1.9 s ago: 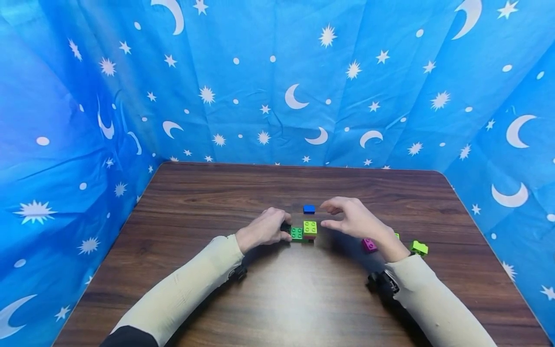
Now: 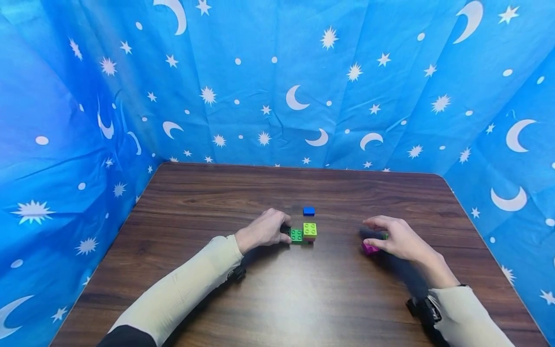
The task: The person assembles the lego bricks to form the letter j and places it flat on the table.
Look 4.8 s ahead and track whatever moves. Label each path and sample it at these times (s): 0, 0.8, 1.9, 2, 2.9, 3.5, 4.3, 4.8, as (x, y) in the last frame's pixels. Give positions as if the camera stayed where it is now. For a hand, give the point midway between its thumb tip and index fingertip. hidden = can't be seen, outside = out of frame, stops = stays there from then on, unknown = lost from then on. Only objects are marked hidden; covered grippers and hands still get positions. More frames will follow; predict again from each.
pink lego brick: (370, 248) (369, 246) (369, 246) (369, 246) (360, 238) (347, 233) (334, 228) (327, 226)
right hand: (367, 231) (369, 240) (371, 246) (371, 246) (361, 238) (350, 234) (335, 229) (328, 228)

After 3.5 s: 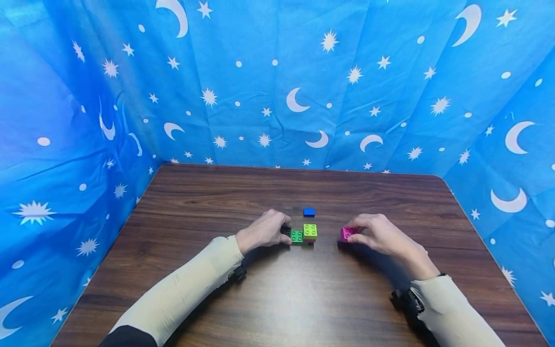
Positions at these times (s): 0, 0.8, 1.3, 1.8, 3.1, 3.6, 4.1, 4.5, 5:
pink lego brick: (348, 234) (334, 229) (328, 227) (320, 226) (313, 225) stops
right hand: (350, 234) (336, 229) (329, 229) (321, 228) (314, 227) stops

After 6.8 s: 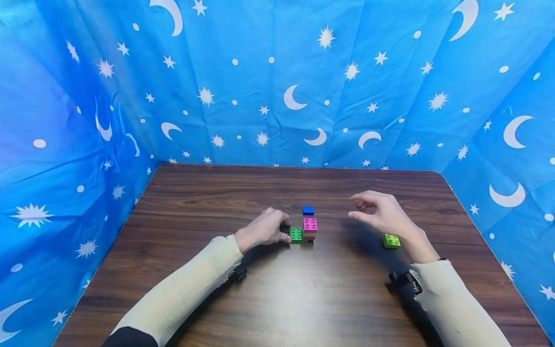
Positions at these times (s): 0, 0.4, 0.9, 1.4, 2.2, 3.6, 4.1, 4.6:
lime green lego brick: (392, 240) (392, 240) (392, 240) (392, 240) (391, 240) (389, 239) (382, 234) (371, 227)
right hand: (352, 207) (367, 210) (380, 216) (387, 223) (389, 233) (390, 237) (383, 231) (373, 225)

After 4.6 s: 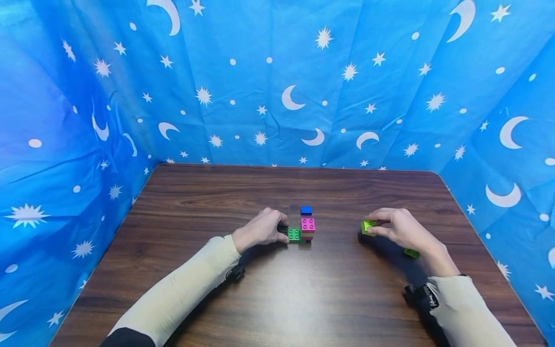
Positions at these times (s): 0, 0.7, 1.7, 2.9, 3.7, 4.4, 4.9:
lime green lego brick: (369, 227) (353, 220) (330, 216) (312, 221) (308, 222) (311, 216) (310, 217)
right hand: (370, 225) (355, 219) (332, 216) (312, 220) (307, 221) (310, 214) (310, 215)

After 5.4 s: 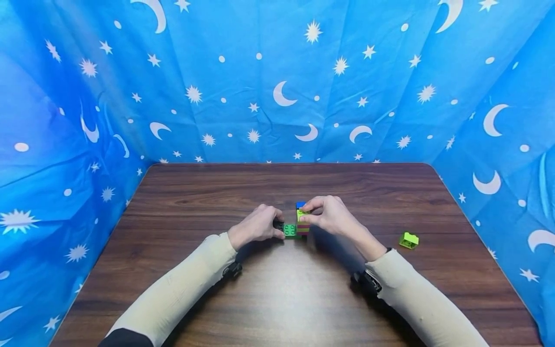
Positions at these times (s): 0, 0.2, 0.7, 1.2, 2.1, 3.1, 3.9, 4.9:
right hand: (303, 215) (303, 215) (303, 216) (301, 217) (311, 209) (352, 197) (377, 197) (399, 207)

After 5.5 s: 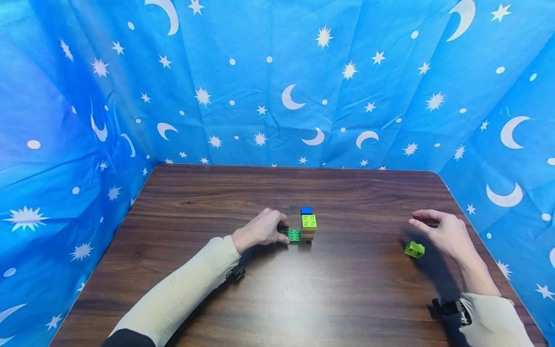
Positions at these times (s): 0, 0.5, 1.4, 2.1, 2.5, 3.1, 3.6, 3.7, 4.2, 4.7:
lime green lego brick: (415, 250) (415, 250) (414, 249) (413, 250) (412, 248) (393, 225) (385, 216) (385, 214) (375, 210) (363, 207)
right hand: (414, 217) (418, 228) (418, 244) (415, 250) (412, 247) (395, 225) (387, 216) (386, 215) (377, 210) (365, 208)

